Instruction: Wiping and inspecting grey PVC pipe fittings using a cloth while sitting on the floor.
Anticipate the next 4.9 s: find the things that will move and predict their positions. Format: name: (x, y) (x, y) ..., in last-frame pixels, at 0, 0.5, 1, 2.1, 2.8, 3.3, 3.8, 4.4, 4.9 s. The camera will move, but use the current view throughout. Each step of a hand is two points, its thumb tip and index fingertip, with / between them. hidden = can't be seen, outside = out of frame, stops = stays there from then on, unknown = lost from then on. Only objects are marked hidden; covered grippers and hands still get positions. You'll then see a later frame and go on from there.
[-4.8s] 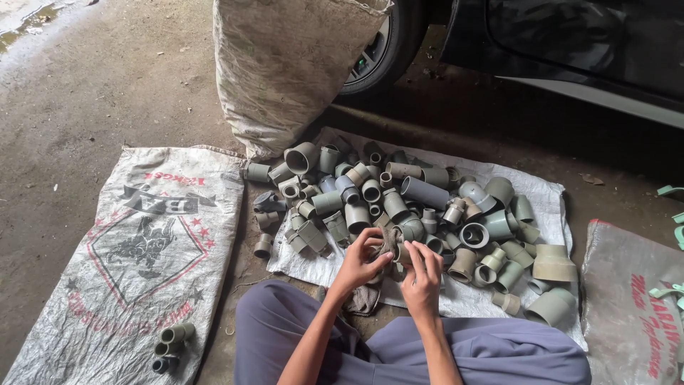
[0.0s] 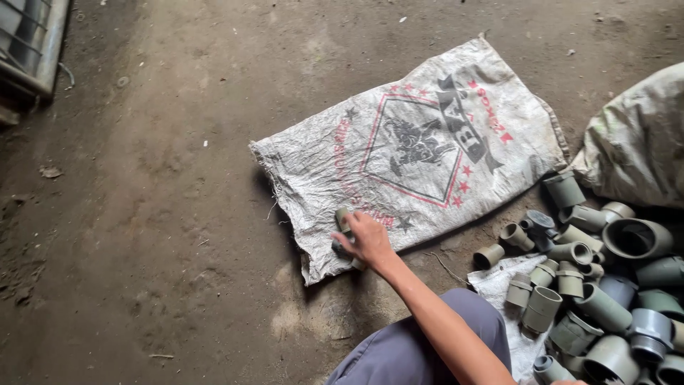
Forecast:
olive-grey PVC coupling: (358, 252) (375, 259) stops
grey PVC threaded adapter: (518, 292) (518, 292) (518, 292) (532, 279) outside outside outside outside outside
left hand: outside outside outside (537, 293)/(546, 270) outside outside outside outside outside
right hand: (338, 236)/(347, 223) outside outside outside outside outside outside outside outside

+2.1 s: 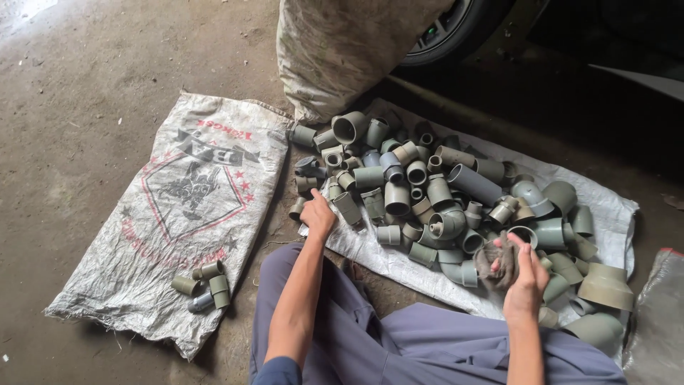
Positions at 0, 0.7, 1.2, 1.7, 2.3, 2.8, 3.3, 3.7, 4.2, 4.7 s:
grey PVC threaded adapter: (324, 204) (409, 237) (410, 239) (409, 237) (403, 232) (406, 233) (408, 239) (408, 239) (413, 243) (416, 247)
left hand: (324, 209)/(316, 193) (411, 243)/(401, 220) (408, 245)/(407, 227) (402, 239)/(409, 225) (396, 233)/(399, 226) (406, 241)/(410, 230) (408, 246)/(407, 237) (408, 246)/(407, 238) (411, 245)/(411, 240) (415, 249)/(416, 248)
right hand: (522, 246)/(509, 236) (424, 249)/(427, 247) (417, 245)/(417, 242) (421, 247)/(423, 241) (411, 243)/(415, 238) (429, 239)/(430, 234) (432, 237)/(432, 234) (442, 238)/(443, 233) (433, 236)/(434, 232) (426, 239)/(429, 234)

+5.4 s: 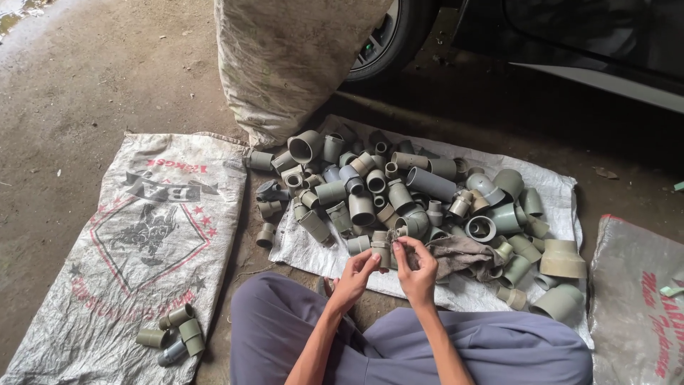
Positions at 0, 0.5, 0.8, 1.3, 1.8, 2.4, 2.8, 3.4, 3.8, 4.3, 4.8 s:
grey PVC threaded adapter: (381, 249) (376, 251) (377, 247) (381, 248) (382, 250) (381, 249) (374, 246) (386, 256) (388, 254) (397, 264) (392, 274)
left hand: (379, 254)/(388, 248) (370, 252)/(384, 247) (371, 249)/(382, 241) (385, 260)/(374, 247) (381, 257)/(375, 248) (379, 257)/(379, 253) (370, 252)/(370, 249) (386, 259)/(393, 259) (384, 256)/(392, 250) (391, 265)/(402, 265) (394, 284)/(393, 261)
right hand: (395, 247)/(394, 243) (390, 252)/(390, 247) (387, 253)/(389, 246) (392, 242)/(390, 238) (397, 242)/(390, 237) (407, 240)/(405, 239) (410, 244)/(407, 243) (397, 254)/(396, 250) (417, 257)/(414, 256) (425, 264)/(423, 254) (413, 278)/(414, 265)

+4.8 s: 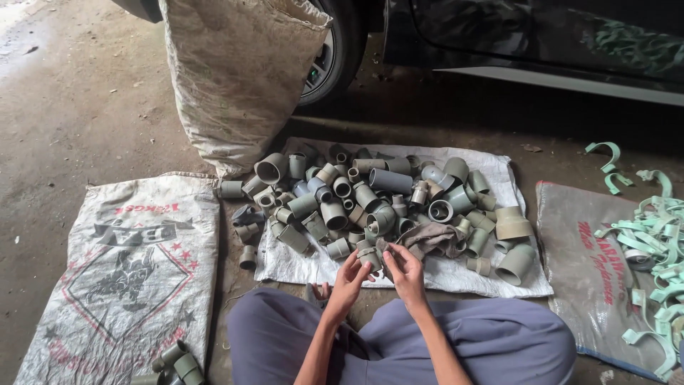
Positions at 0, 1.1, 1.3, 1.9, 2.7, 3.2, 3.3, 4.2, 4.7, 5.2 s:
grey-brown cloth rag: (432, 238) (432, 238) (432, 238) (432, 238) (411, 236) (416, 248) (414, 248) (425, 242) stops
grey PVC threaded adapter: (368, 256) (378, 249) (377, 251) (379, 249) (375, 248) (383, 249) (384, 250) (387, 254) (381, 253) (388, 256)
left hand: (370, 263)/(367, 246) (372, 254)/(375, 237) (381, 258)/(380, 242) (378, 258)/(380, 254) (372, 254)/(368, 246) (378, 256)/(378, 246) (380, 258)/(379, 247) (381, 260)/(389, 249) (376, 259)/(376, 245) (381, 258)/(387, 270)
right hand: (385, 254)/(384, 244) (389, 251)/(389, 246) (389, 250)/(389, 246) (396, 250)/(393, 249) (428, 211)/(422, 206) (420, 236)/(419, 230) (418, 239)/(418, 233) (397, 258)/(408, 253) (385, 264)/(387, 259) (400, 264)/(400, 265)

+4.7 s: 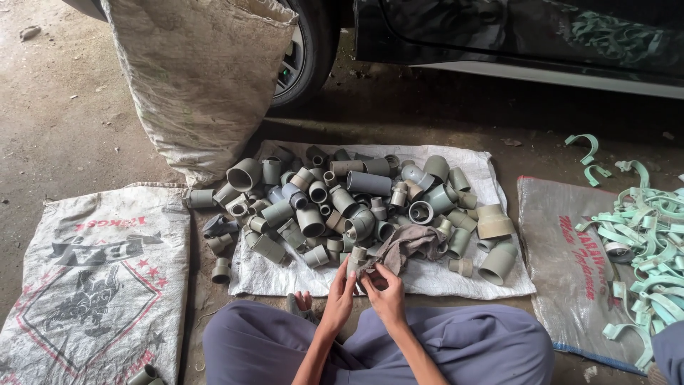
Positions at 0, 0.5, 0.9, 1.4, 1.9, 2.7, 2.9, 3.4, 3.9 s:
left hand: (351, 271)/(352, 255) (355, 270)/(363, 282) (357, 273)/(364, 283) (344, 267)/(362, 281) (349, 268)/(357, 259) (356, 274)/(363, 263) (360, 277)/(365, 263) (358, 277)/(361, 264) (343, 266)/(359, 281)
right hand: (362, 275)/(364, 269) (377, 274)/(377, 275) (371, 267)/(374, 269) (388, 257)/(386, 257) (363, 270)/(352, 250) (367, 264)/(363, 264) (367, 264)/(366, 267) (367, 264)/(363, 267) (378, 270)/(367, 266)

